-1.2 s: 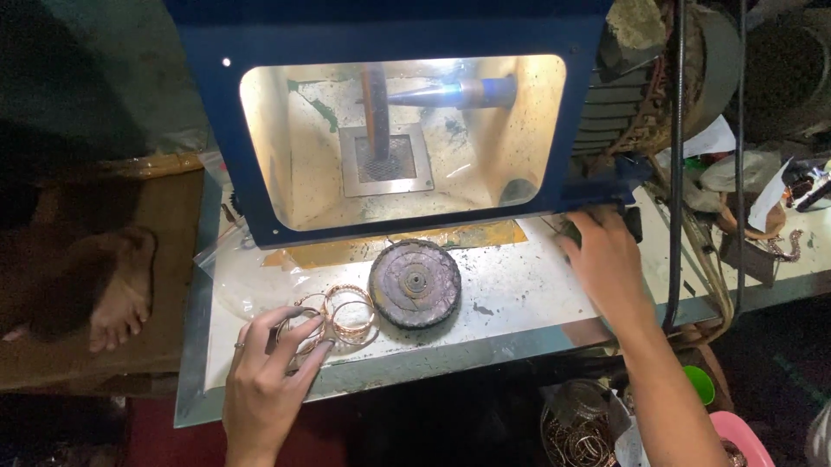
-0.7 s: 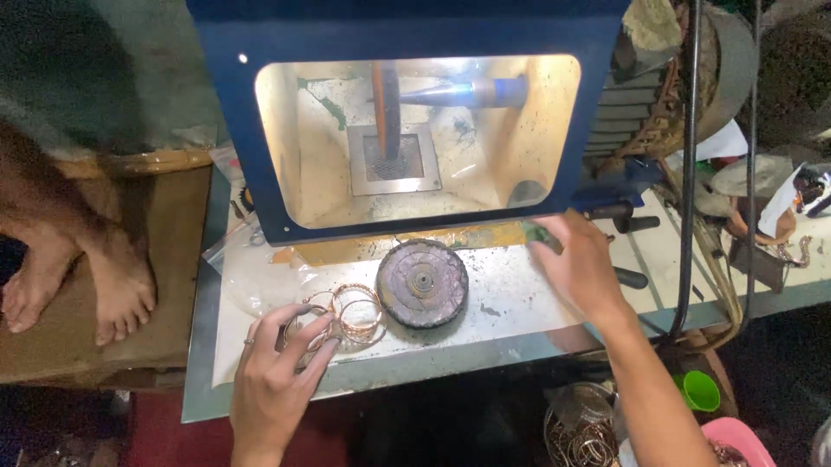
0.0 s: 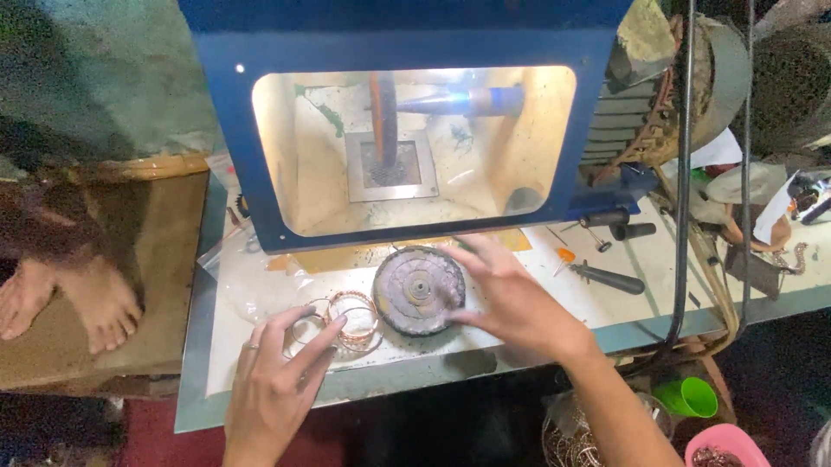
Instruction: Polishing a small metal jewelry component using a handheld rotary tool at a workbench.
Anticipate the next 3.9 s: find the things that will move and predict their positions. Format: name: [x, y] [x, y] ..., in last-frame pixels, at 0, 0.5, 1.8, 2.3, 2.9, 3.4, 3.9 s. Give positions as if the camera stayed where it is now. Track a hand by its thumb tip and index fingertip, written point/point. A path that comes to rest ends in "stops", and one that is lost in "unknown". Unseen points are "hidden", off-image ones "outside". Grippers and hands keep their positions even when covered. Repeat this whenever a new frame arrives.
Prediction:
round gray buffing wheel: [418, 291] [415, 282] [431, 234] [436, 324] [443, 332] [461, 330] hidden
bunch of copper bangles: [338, 326] [339, 324] [334, 324] [336, 316] [395, 265] [389, 281] [389, 281]
left hand: [329, 357]/[338, 318] [335, 359]/[341, 325] [336, 363]/[331, 336] [335, 351]/[333, 329] [382, 289]/[388, 276] [323, 310]/[322, 273] [293, 313]/[286, 277]
right hand: [449, 325]/[440, 244] [425, 335]/[431, 243] [464, 253]/[433, 245] [461, 358]/[441, 356] [464, 365]/[449, 364] [490, 358]/[492, 349] unknown

